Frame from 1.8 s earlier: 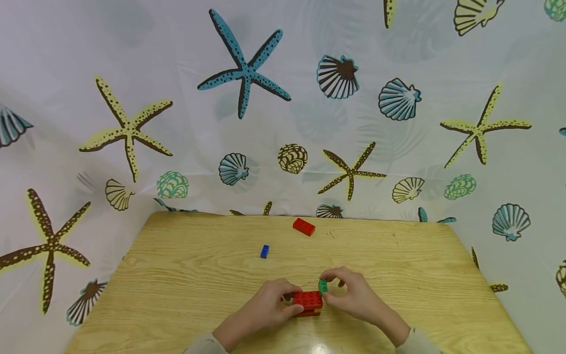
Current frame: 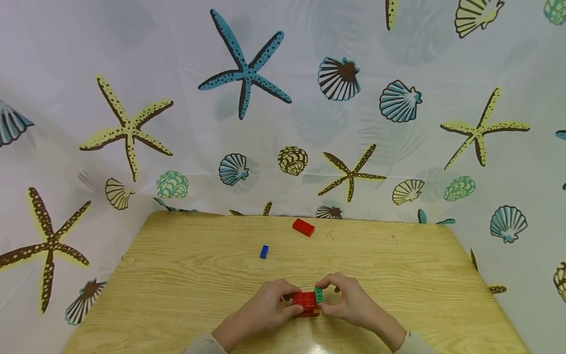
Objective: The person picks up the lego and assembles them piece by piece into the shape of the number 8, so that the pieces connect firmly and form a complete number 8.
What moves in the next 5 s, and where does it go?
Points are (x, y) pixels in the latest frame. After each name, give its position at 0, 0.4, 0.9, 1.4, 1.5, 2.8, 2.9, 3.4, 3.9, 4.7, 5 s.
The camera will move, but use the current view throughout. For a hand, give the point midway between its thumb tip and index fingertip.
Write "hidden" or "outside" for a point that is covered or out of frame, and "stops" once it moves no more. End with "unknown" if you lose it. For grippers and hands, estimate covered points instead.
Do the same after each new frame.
small blue lego brick: (264, 252) (264, 252) (264, 252) (264, 252) (264, 252) (264, 252) (264, 252) (264, 251) (267, 255) (287, 265) (291, 271)
left hand: (287, 288) (288, 288) (288, 288) (286, 283) (284, 279) (253, 240) (253, 241) (254, 242) (256, 247) (274, 258) (279, 263)

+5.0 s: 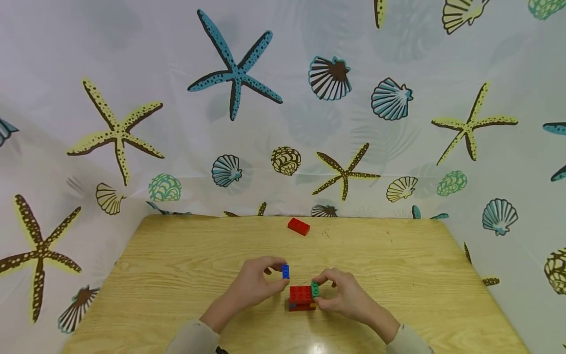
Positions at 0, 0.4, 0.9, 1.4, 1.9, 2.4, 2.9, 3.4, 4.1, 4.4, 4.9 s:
small blue lego brick: (286, 271) (290, 280) (294, 286) stops
left hand: (274, 263) (278, 272) (283, 278) stops

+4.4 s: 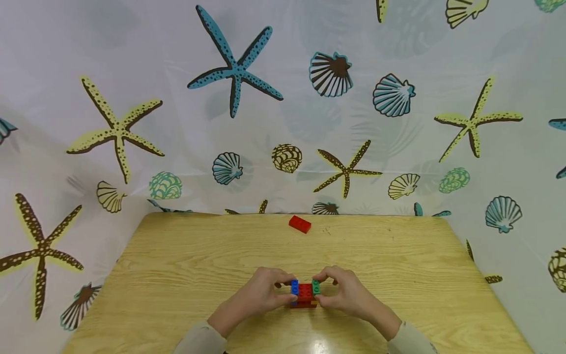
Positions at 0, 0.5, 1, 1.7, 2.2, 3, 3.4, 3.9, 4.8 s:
right hand: (296, 278) (297, 279) (297, 278) (303, 245) (295, 227) (291, 222) stops

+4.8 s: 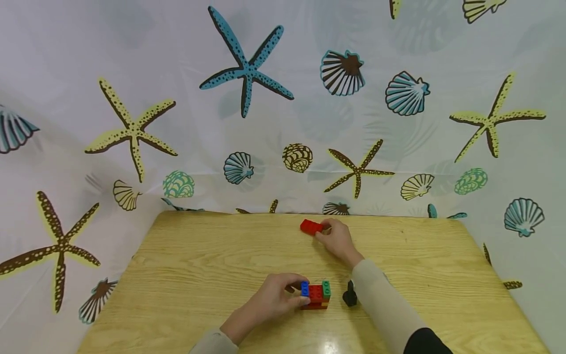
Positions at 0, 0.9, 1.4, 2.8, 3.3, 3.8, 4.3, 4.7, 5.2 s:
long red lego brick: (311, 228) (319, 235) (322, 248) (319, 277) (318, 282) stops
right hand: (300, 224) (308, 231) (312, 241) (311, 266) (309, 271) stops

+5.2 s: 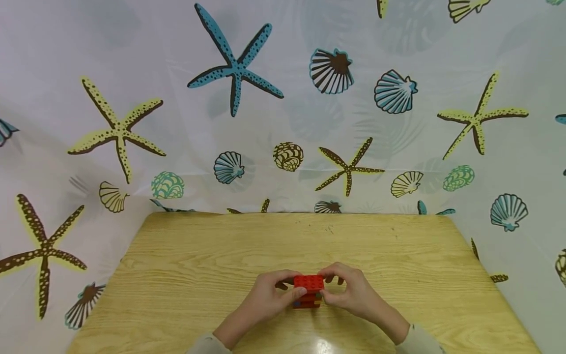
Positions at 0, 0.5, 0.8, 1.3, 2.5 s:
small green lego brick: hidden hidden hidden (312, 275) (301, 260)
long red lego brick: (309, 284) (308, 283) (308, 283) (302, 264) (292, 252)
red, blue and yellow lego assembly: (308, 300) (308, 300) (307, 301) (302, 290) (291, 277)
left hand: (289, 272) (289, 272) (287, 274) (281, 256) (271, 247)
right hand: (301, 274) (301, 273) (301, 273) (294, 253) (282, 256)

